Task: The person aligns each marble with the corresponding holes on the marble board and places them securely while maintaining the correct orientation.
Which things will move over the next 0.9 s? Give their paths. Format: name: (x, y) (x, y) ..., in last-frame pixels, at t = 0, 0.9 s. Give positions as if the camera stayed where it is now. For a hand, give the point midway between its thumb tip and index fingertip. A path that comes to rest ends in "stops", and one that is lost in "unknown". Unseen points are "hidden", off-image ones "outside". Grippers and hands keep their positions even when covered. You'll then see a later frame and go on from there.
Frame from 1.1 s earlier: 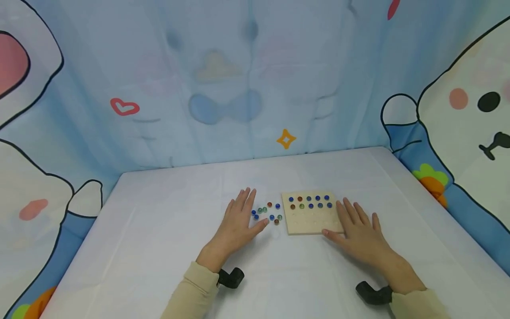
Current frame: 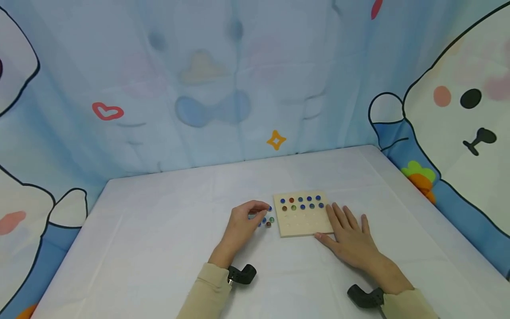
left hand: (282, 208) (288, 217)

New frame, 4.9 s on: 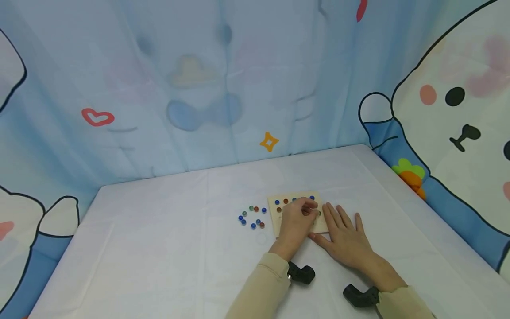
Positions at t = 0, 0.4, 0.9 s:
left hand: (330, 206) (328, 206) (319, 206)

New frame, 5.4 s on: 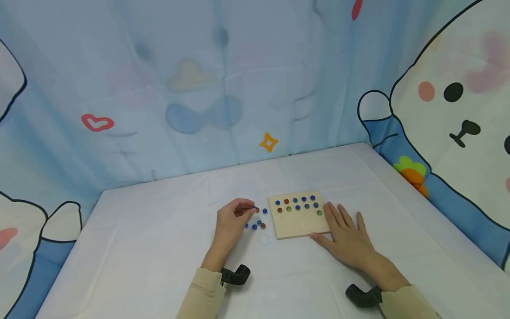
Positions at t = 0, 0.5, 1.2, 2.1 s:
blue glass marble: (256, 208) (268, 208) (287, 209) (303, 212)
left hand: (269, 205) (281, 205) (299, 206) (316, 209)

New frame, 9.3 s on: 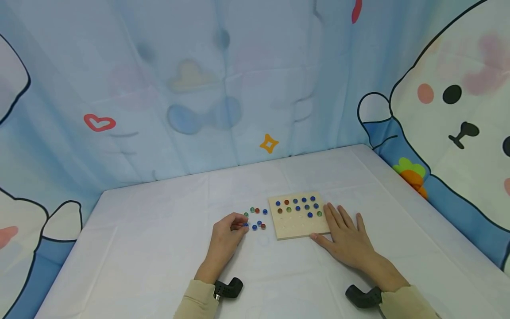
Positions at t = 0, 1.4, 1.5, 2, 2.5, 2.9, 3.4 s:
blue glass marble: (245, 225) (247, 220) (247, 220) (252, 219) (261, 216) (268, 214) (282, 213)
left hand: (263, 222) (262, 217) (262, 217) (267, 217) (275, 214) (282, 212) (295, 211)

